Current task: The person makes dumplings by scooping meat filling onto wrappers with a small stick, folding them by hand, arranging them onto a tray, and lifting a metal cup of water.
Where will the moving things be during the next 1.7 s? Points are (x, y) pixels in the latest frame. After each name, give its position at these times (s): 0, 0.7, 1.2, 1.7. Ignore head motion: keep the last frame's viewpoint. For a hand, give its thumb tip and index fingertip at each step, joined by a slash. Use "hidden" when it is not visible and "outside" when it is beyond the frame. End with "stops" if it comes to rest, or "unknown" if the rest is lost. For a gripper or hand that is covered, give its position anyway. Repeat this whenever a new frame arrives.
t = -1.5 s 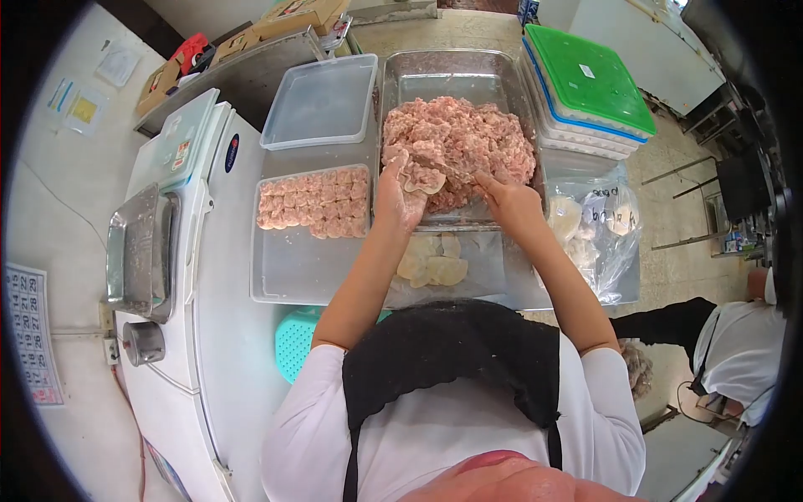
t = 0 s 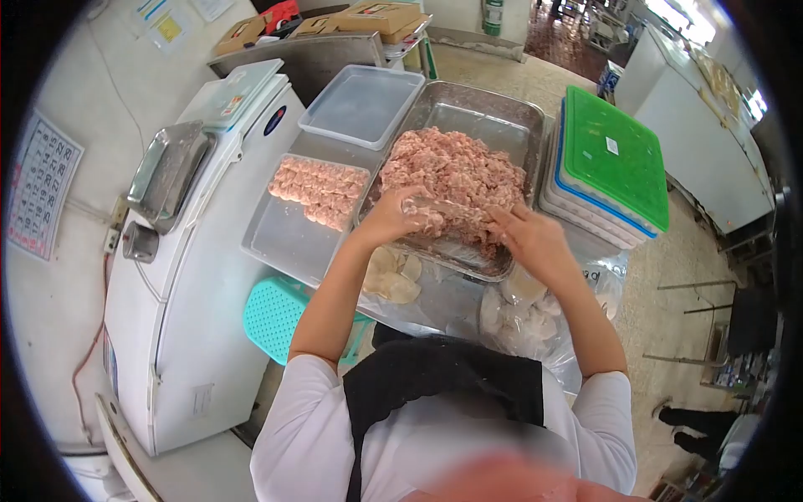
small flat filling stick: (462, 213) (463, 237) (453, 231) (425, 242)
dumpling wrapper with meat filling: (420, 212) (383, 224) (413, 220) (393, 235)
left hand: (432, 225)/(432, 204) (404, 237)/(399, 211) (430, 237)/(423, 215) (410, 254)/(407, 228)
right hand: (499, 230)/(493, 211) (494, 248)/(488, 247) (481, 241)/(479, 221) (466, 262)/(467, 245)

